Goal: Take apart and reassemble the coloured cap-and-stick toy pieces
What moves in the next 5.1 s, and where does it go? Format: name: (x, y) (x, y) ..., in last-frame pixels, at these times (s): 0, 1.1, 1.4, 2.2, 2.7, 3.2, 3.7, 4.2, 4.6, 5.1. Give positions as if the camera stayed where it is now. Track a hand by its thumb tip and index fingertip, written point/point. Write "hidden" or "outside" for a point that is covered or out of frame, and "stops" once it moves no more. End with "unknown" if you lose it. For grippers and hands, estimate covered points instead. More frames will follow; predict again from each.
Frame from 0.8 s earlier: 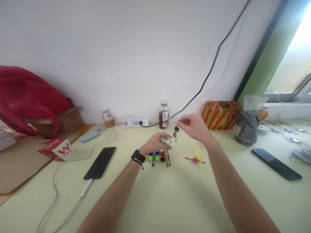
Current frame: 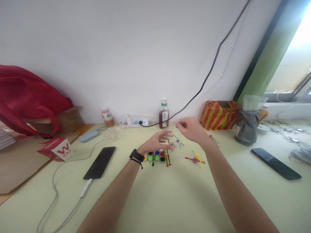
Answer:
small cap-and-stick toy with blue stick: (175, 142) (171, 141) (175, 143) (170, 144) (169, 141) (169, 141) (170, 137) (171, 135) (171, 137) (174, 142)
left hand: (174, 149)/(175, 133) (174, 151)/(170, 151) (173, 149)/(176, 135) (175, 153)/(174, 143) (175, 152)/(168, 145) (173, 148)/(168, 145) (176, 148)/(173, 143) (178, 143)/(175, 135) (178, 144)/(175, 137) (179, 149)/(178, 141)
right hand: (177, 124)/(185, 132) (175, 127)/(178, 132) (176, 129)/(179, 133) (173, 127)/(174, 131) (171, 143)/(174, 142) (172, 141)/(171, 143) (184, 127)/(177, 129) (179, 128)/(175, 130) (177, 123)/(183, 133) (181, 126)/(181, 131)

